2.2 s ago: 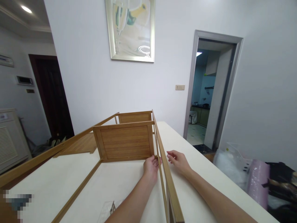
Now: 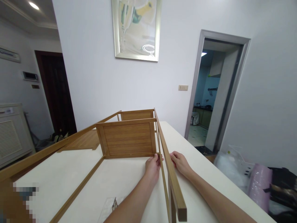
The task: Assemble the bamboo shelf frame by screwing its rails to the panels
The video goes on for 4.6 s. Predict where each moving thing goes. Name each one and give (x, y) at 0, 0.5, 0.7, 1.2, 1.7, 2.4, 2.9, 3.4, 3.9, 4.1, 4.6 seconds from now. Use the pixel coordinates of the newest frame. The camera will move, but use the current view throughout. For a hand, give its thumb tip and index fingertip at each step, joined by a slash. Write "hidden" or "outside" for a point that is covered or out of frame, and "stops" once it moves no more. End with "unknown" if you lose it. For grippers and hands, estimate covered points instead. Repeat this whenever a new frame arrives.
small metal hex key: (164, 159) (165, 161) (166, 162) (167, 164) (164, 154) (167, 158) hidden hidden hidden (164, 157) (164, 157)
right hand: (169, 153)/(171, 159) (169, 154)/(171, 159) (168, 155)/(171, 159) (169, 155)/(169, 156) (170, 156)/(166, 154) (169, 151)/(170, 158) (167, 152)/(170, 157) (167, 154)/(168, 158) (166, 155)/(166, 156) (167, 155)/(166, 157) (170, 152)/(170, 160)

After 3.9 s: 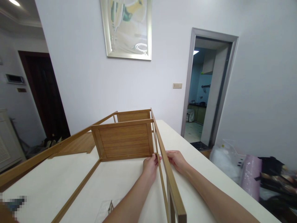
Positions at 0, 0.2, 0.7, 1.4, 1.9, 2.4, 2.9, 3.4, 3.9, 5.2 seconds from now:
right hand: (163, 153)/(163, 154) (163, 153)/(163, 155) (166, 150)/(167, 158) (165, 157)/(167, 160) (165, 151)/(167, 155) (163, 153)/(164, 156) stops

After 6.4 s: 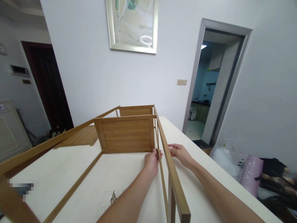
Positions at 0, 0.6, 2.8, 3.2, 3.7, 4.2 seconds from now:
right hand: (168, 148)/(166, 148) (166, 152)/(166, 152) (161, 148)/(162, 152) (160, 149)/(162, 154) stops

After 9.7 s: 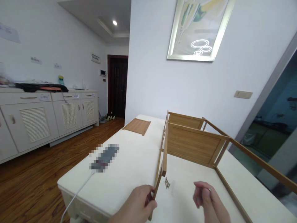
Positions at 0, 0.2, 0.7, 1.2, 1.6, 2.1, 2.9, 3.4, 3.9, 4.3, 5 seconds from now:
small metal hex key: hidden hidden hidden hidden (163, 157) (158, 147) (157, 149) (157, 150) stops
left hand: (152, 201)/(156, 198) (146, 194)/(152, 191) (125, 164)/(123, 162) (131, 164)/(130, 162) (161, 156)/(163, 155) (154, 146)/(156, 147) (150, 149)/(154, 149) (151, 149)/(154, 150) (155, 148)/(156, 150) (156, 150)/(158, 150) (158, 152)/(158, 149)
right hand: (203, 189)/(196, 187) (176, 167)/(171, 171) (174, 160)/(171, 162) (174, 159)/(170, 161) (165, 150)/(164, 151) (165, 147)/(166, 149) (165, 154)/(163, 150) (166, 153)/(163, 151) (167, 153)/(163, 151) (167, 153)/(164, 150) (165, 150)/(165, 152)

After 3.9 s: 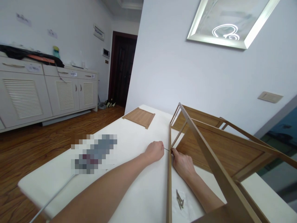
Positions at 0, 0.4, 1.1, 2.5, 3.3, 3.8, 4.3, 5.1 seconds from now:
bamboo shelf frame: (218, 152) (221, 150) (225, 152) (229, 154) stops
left hand: (162, 147)/(164, 149) (164, 150)/(165, 149) (166, 152)/(166, 149) (164, 146)/(165, 149) (163, 146)/(164, 149) (165, 147)/(166, 149) (164, 145)/(164, 147) (164, 148)/(164, 146)
right hand: (177, 155)/(172, 151) (178, 155)/(173, 151) (177, 151)/(177, 154) (174, 156)/(174, 156) stops

